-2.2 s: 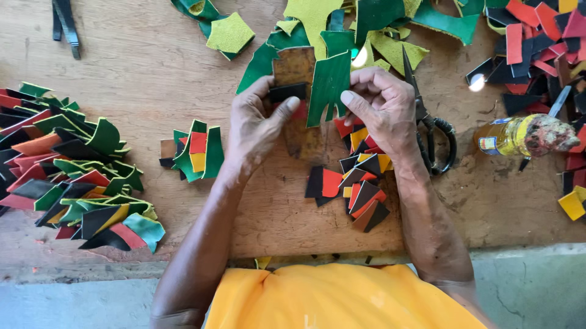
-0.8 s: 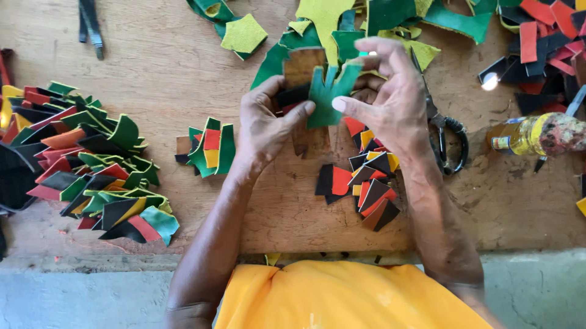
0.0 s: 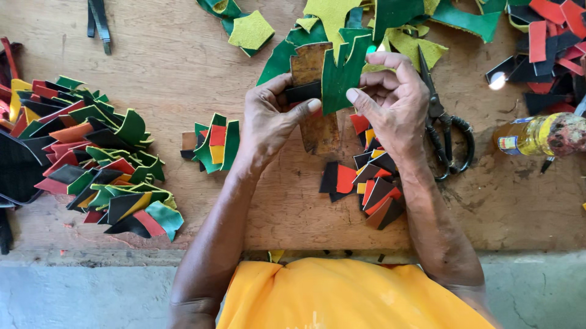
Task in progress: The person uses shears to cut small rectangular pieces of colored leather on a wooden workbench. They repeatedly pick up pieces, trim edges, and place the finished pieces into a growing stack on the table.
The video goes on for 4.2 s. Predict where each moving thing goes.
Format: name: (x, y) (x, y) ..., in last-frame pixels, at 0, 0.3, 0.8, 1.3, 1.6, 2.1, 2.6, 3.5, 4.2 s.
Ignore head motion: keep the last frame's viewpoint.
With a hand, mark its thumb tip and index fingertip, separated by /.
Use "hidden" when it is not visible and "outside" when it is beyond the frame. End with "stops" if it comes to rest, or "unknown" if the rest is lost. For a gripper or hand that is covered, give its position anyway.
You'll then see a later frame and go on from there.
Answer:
notched green leather piece: (342, 78) (344, 80) (341, 81) (340, 84) (341, 83) (344, 81) (343, 81) (330, 83) (344, 92)
worn brown rectangular template: (314, 99) (314, 99) (316, 101) (314, 102) (318, 102) (317, 101) (316, 102) (304, 108) (322, 110)
black and dark red leather patch: (304, 97) (305, 97) (306, 98) (302, 99) (306, 98) (309, 100) (307, 99) (294, 106) (310, 108)
right hand: (351, 91)/(370, 59) (351, 93)/(370, 61) (352, 94)/(369, 62) (371, 80)/(361, 70) (363, 85)/(363, 66) (353, 89)/(369, 64) (352, 90)/(366, 64) (371, 112)/(373, 94) (429, 162)/(456, 138)

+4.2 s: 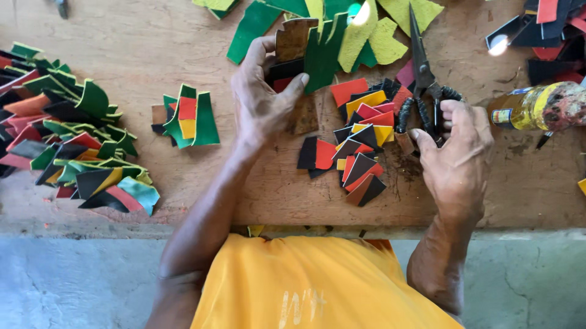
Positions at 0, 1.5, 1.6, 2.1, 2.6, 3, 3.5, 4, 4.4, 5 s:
notched green leather piece: (323, 57) (354, 3) (355, 10) (344, 13) (344, 13) (343, 14) (345, 19) (343, 52) (345, 55) (295, 65)
worn brown rectangular template: (298, 75) (282, 135) stops
black-handled shears: (424, 82) (373, 138) (367, 132) (361, 125) (360, 123) (359, 125) (358, 127) (361, 112) (360, 111) (419, 78)
narrow green leather strip: hidden hidden hidden hidden hidden hidden hidden (376, 34) (369, 36) (356, 20)
left hand: (305, 75)/(287, 41) (334, 20)/outside (340, 25)/outside (331, 30)/(324, 10) (332, 29)/(326, 8) (331, 33)/(324, 10) (334, 37)/(328, 14) (342, 55)/(348, 27) (346, 62)/(348, 41) (289, 62)/(262, 28)
right hand: (415, 133)/(443, 107) (353, 185)/(358, 165) (345, 179)/(353, 164) (336, 167)/(351, 158) (334, 165)/(347, 161) (337, 167)/(348, 159) (342, 161)/(344, 159) (338, 157)/(347, 155) (345, 150)/(347, 153) (404, 116)/(435, 108)

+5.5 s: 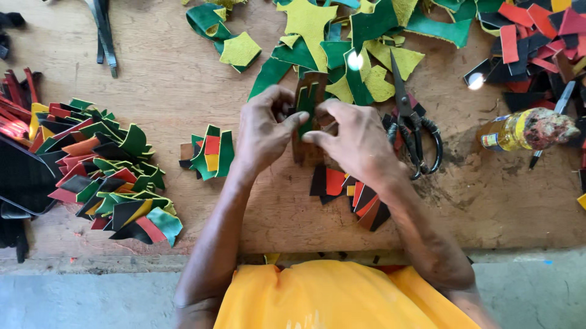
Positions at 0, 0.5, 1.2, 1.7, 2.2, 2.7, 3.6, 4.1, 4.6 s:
notched green leather piece: (307, 108) (305, 95) (320, 91) (322, 95) (317, 94) (315, 94) (319, 100) (317, 99) (297, 118)
worn brown rectangular template: (309, 117) (294, 108) (299, 101) (304, 102) (297, 104) (297, 105) (306, 102) (296, 99) (296, 99)
black and dark red leather patch: hidden (291, 102) (299, 102) (300, 106) (295, 105) (295, 106) (299, 108) (294, 107) (289, 125)
left hand: (305, 117)/(294, 104) (301, 111)/(300, 87) (300, 110)/(298, 88) (303, 112)/(299, 88) (304, 109)/(297, 91) (303, 110)/(297, 90) (306, 109)/(286, 96) (293, 97)/(291, 87) (299, 132)/(294, 117)
right hand: (306, 139)/(319, 113) (315, 108)/(321, 98) (325, 105)/(331, 97) (327, 110)/(335, 104) (346, 89)/(333, 99) (353, 87)/(334, 93) (321, 117)/(327, 107) (330, 113)/(326, 99) (306, 124)/(310, 101)

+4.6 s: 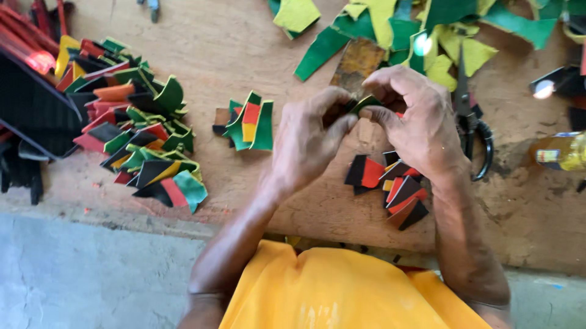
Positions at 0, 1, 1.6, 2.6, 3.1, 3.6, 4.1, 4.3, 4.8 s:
notched green leather piece: (363, 104) (277, 145) (277, 136) stops
worn brown rectangular template: (355, 73) (355, 73) (355, 73) (367, 82) (366, 81) (383, 89) (375, 90) (385, 93) (384, 113)
black and dark red leather patch: (341, 110) (266, 132) hidden (259, 128) stops
black and orange-red leather patch: hidden (407, 123) (407, 123) (376, 92) (369, 97) (370, 98) (360, 97) (360, 96) (353, 92)
black-handled shears: (464, 108) (464, 108) (464, 108) (464, 108) (464, 108) (464, 108) (464, 108) (464, 108) (502, 125)
left hand: (350, 119)/(347, 102) (253, 132)/(255, 112) (292, 133)/(286, 105) (355, 100)/(349, 71) (356, 99)/(347, 71) (328, 70)/(360, 75) (355, 103)/(360, 77) (350, 104)/(354, 71) (345, 97)/(340, 84)
right hand: (361, 112)/(372, 86) (289, 140)/(282, 120) (306, 122)/(296, 104) (398, 95)/(404, 82) (406, 89)/(404, 87) (394, 100)/(403, 90) (442, 127)/(453, 114) (464, 159)/(494, 137) (474, 175)/(482, 157)

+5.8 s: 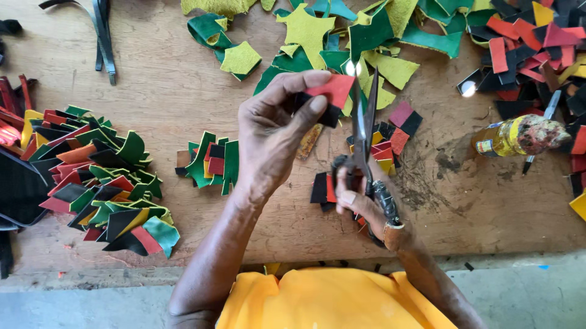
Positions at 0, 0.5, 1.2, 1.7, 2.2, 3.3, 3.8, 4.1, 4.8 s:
black and orange-red leather patch: (328, 97) (322, 87) (323, 80) (329, 83) (331, 82) (346, 92) (351, 104) (346, 104) (301, 131)
black-handled shears: (363, 151) (347, 153) (347, 149) (349, 150) (350, 150) (360, 144) (367, 141) (367, 129) (407, 125)
left hand: (323, 104)/(322, 79) (328, 99)/(322, 74) (328, 95)/(320, 64) (334, 97)/(329, 66) (335, 97)/(330, 65) (351, 106)/(348, 74) (352, 123)/(350, 93) (354, 114)/(348, 79) (291, 120)/(283, 97)
right hand: (342, 194)/(344, 175) (328, 194)/(327, 166) (326, 185)/(338, 169) (333, 182)/(337, 173) (336, 179)/(339, 174) (341, 170)/(341, 159) (341, 168)/(346, 163) (345, 163)/(360, 167) (409, 153)/(422, 135)

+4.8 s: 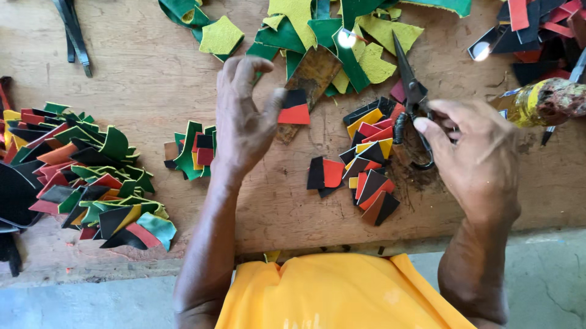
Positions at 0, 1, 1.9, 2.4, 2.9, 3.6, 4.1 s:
worn brown rectangular template: (306, 91) (310, 83) (316, 78) (312, 84) (313, 92) (318, 96) (310, 101)
black and orange-red leather patch: (294, 107) (309, 101) (316, 94) (310, 84) (308, 92) (312, 97) (304, 102)
left hand: (282, 94)/(270, 68) (300, 103)/(298, 88) (312, 107)/(304, 86) (313, 109)/(309, 79) (297, 95)/(309, 85) (307, 111)/(308, 80) (307, 103)/(307, 81)
right hand: (416, 126)/(432, 105) (322, 98)/(336, 75) (328, 83)/(342, 71) (326, 89)/(334, 82) (333, 88)/(336, 71) (329, 94)/(333, 77) (421, 33)/(413, 32)

